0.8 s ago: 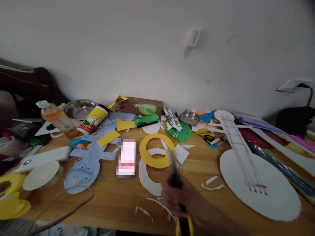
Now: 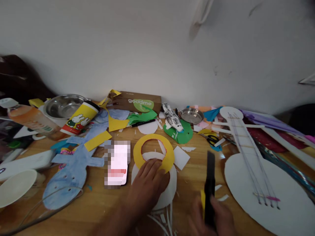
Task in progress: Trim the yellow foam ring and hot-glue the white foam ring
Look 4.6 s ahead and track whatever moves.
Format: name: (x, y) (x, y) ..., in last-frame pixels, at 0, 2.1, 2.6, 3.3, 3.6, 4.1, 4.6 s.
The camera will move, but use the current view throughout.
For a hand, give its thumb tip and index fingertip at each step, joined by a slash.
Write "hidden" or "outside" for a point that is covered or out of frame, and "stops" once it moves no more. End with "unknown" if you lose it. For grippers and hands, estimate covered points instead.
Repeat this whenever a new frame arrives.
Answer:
yellow and black utility knife: hidden hidden (180, 141) (180, 144) (187, 141) (189, 152) (164, 158)
yellow foam ring with white back: (154, 154) (159, 150) (159, 150) (160, 151) (165, 146) (146, 134) (137, 137)
left hand: (159, 180)/(166, 171) (163, 164)/(163, 163) (163, 162)/(162, 162) (165, 163)/(162, 159) (160, 158)/(157, 154) (153, 154)/(152, 152) (145, 159)/(143, 156)

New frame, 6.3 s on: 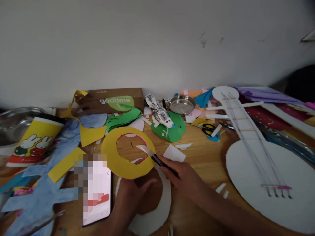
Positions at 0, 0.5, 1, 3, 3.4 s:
yellow and black utility knife: (161, 163) (161, 173) (160, 177) (157, 187) (157, 193)
yellow foam ring with white back: (129, 152) (118, 169) (123, 177) (118, 165) (125, 176)
left hand: (153, 175)/(146, 165) (136, 172)/(135, 171) (136, 176)/(134, 171) (143, 175)/(141, 176) (142, 174)/(138, 179)
right hand: (162, 168)/(155, 154) (163, 180)/(156, 162) (162, 181)/(155, 165) (158, 188)/(151, 171) (156, 189)/(147, 176)

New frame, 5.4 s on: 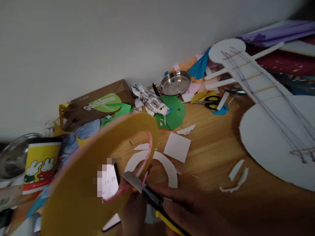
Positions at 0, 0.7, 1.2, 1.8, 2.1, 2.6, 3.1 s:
yellow and black utility knife: (158, 206) (169, 172) (217, 174) (184, 154) (187, 146) (212, 136) (92, 163)
yellow foam ring with white back: (108, 174) (157, 154) (134, 152) (147, 165) (154, 167) (175, 155) (175, 155)
left hand: (144, 175)/(138, 169) (167, 186)/(167, 182) (126, 176)/(128, 169) (124, 167)/(130, 173) (117, 173)/(129, 164) (129, 184)/(125, 167) (168, 179)/(174, 167)
right hand: (164, 195)/(148, 188) (160, 183)/(158, 179) (188, 150)/(186, 137) (183, 149)/(178, 144) (179, 149)/(179, 138) (200, 141)/(194, 130) unknown

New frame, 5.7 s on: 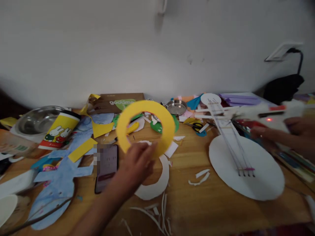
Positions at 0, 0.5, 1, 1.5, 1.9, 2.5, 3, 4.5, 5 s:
yellow foam ring with white back: (146, 130) (86, 140) (111, 145) (119, 132) stops
white foam ring: (148, 170) (148, 170) (148, 170) (148, 170) (147, 164) (144, 154) (166, 179) (154, 185) (154, 185)
white hot glue gun: (261, 117) (240, 138) (198, 134) (197, 134) (200, 134) (200, 133) (189, 144) (182, 137) (180, 138)
left hand: (149, 160)/(157, 146) (81, 166)/(83, 154) (92, 151)/(77, 146) (136, 161)/(131, 146) unknown
right hand: (247, 132)/(263, 142) (234, 141)/(224, 146) (192, 138)/(190, 143) (193, 139)/(189, 142) (194, 139)/(188, 140) (194, 139)/(190, 141) (190, 151)/(183, 149) (181, 139)/(175, 145) (178, 140)/(173, 145)

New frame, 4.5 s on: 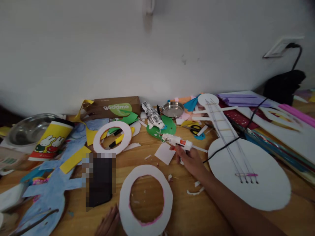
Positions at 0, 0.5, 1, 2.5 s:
white foam ring: (146, 200) (146, 200) (145, 196) (141, 181)
white hot glue gun: (178, 142) (175, 143) (168, 160) (161, 161)
right hand: (176, 145)/(171, 150) (173, 145)/(169, 150) (169, 168)/(171, 167) (158, 163)/(163, 167)

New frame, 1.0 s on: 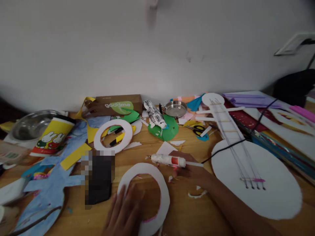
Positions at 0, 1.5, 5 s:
white foam ring: (144, 198) (141, 181) (137, 182)
white hot glue gun: (169, 161) (161, 161) hidden
left hand: (133, 213)/(146, 199) (140, 197)/(148, 184) (180, 188)/(173, 167)
right hand: (170, 170)/(172, 169) (158, 164)/(164, 168) unknown

